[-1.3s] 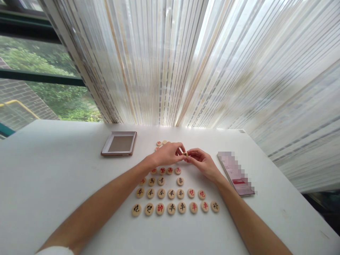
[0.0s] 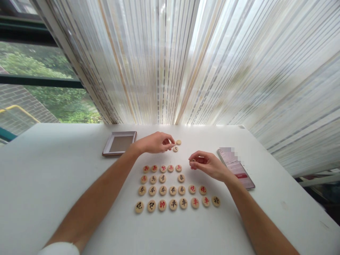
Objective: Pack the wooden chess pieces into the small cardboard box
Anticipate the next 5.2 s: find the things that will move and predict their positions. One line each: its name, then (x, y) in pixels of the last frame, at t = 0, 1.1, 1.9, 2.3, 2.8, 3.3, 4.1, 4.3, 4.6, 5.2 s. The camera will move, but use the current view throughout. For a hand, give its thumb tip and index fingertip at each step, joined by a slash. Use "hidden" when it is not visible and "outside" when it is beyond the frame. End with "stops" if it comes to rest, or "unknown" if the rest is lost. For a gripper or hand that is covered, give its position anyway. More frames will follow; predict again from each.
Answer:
wooden chess piece with black character: (191, 162) (190, 179) stops
wooden chess piece with red character: hidden (174, 142) (175, 141) (182, 139) (184, 151) (172, 170) (164, 201) (163, 205) (161, 205) (164, 209)
left hand: (174, 147)/(175, 146) (166, 141)/(165, 140) (179, 143)/(178, 138) (183, 143)/(184, 140) (186, 154)/(187, 151) (174, 178)/(172, 169) (162, 211)/(167, 205) (161, 212)/(163, 209) (160, 214)/(157, 206) (161, 217)/(159, 213)
right hand: (190, 163)/(190, 162) (192, 175)/(190, 176) (194, 152)/(194, 152) (195, 151)/(194, 152) (196, 153)/(193, 152) (181, 171)/(177, 167) (167, 203)/(166, 203) (167, 201)/(166, 203) (163, 208)/(163, 204) (160, 213)/(163, 206)

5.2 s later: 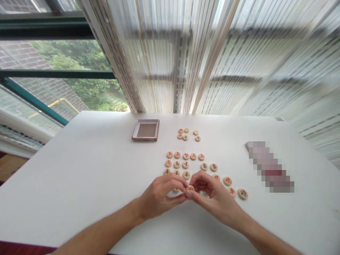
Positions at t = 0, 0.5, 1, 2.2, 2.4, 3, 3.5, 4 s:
wooden chess piece with red character: (190, 190) (189, 191) (188, 186) (183, 189) (182, 189) (189, 185) (192, 183) (196, 179)
left hand: (187, 196)/(186, 192) (188, 197)/(185, 196) (184, 191)/(183, 188) (186, 193)/(184, 189) (185, 191)/(184, 189) (180, 189)/(187, 181) (181, 188)/(186, 180) (176, 181)/(180, 175)
right hand: (187, 192)/(189, 187) (190, 187)/(191, 190) (193, 185)/(189, 182) (187, 197)/(181, 191) (187, 196)/(183, 190) (191, 192)/(189, 184) (191, 189)/(194, 184) (199, 178)/(199, 177)

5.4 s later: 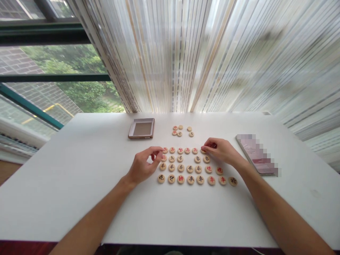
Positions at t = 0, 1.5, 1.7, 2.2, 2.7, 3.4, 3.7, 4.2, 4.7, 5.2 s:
wooden chess piece with red character: (189, 129) (195, 124) (202, 134) (203, 150) (201, 151) (208, 141) (205, 144) (203, 140) (205, 144) (206, 144)
left hand: (161, 154)/(163, 152) (195, 127)/(196, 125) (202, 139)/(204, 134) (200, 156)/(205, 147) (201, 159)/(200, 154) (208, 149)/(211, 142) (206, 152)/(207, 145) (205, 144)/(204, 141) (210, 148)/(208, 144) (211, 147)/(206, 148)
right hand: (202, 148)/(205, 150) (211, 138)/(209, 143) (211, 139)/(207, 141) (206, 151)/(205, 148) (200, 155)/(199, 150) (210, 145)/(210, 141) (208, 146)/(207, 144) (205, 147)/(204, 139) (205, 151)/(205, 145) (205, 152)/(205, 146)

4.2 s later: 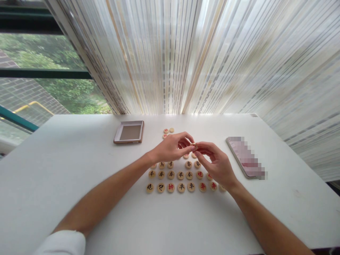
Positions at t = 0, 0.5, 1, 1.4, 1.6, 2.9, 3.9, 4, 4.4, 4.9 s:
wooden chess piece with red character: (194, 146) (195, 150) (198, 151) (197, 148) (199, 149) (209, 146) (204, 153) stops
left hand: (196, 150)/(195, 146) (201, 155)/(199, 150) (202, 154)/(197, 154) (196, 149)/(201, 150) (197, 152)/(201, 147) (163, 128)/(166, 128) (172, 139)/(173, 140) stops
right hand: (195, 153)/(195, 145) (195, 157)/(195, 151) (196, 158)/(195, 152) (198, 154)/(198, 147) (200, 152)/(200, 146) (211, 144)/(209, 141) (203, 150)/(203, 150) (203, 151)/(203, 152) (203, 152)/(202, 152) (205, 148)/(203, 149)

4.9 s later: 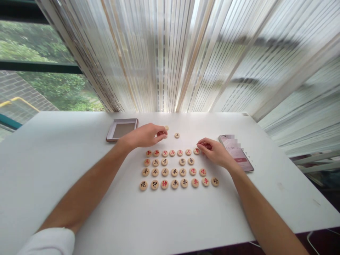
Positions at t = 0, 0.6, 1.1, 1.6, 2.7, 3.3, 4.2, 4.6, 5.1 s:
wooden chess piece with red character: (166, 127) (166, 127) hidden hidden (195, 146) (194, 141) (189, 145) stops
left hand: (167, 137)/(167, 138) (163, 131)/(163, 130) (169, 132)/(171, 127) (171, 135)/(174, 134) (198, 142)/(196, 144) (198, 144)/(195, 141) (198, 152)/(189, 148) (196, 150)/(189, 155) (196, 151)/(188, 155)
right hand: (198, 146)/(197, 147) (199, 145)/(197, 146) (201, 141)/(199, 142) (200, 142)/(199, 143) (194, 150)/(195, 146) (196, 148)/(194, 141) (194, 152)/(190, 146) stops

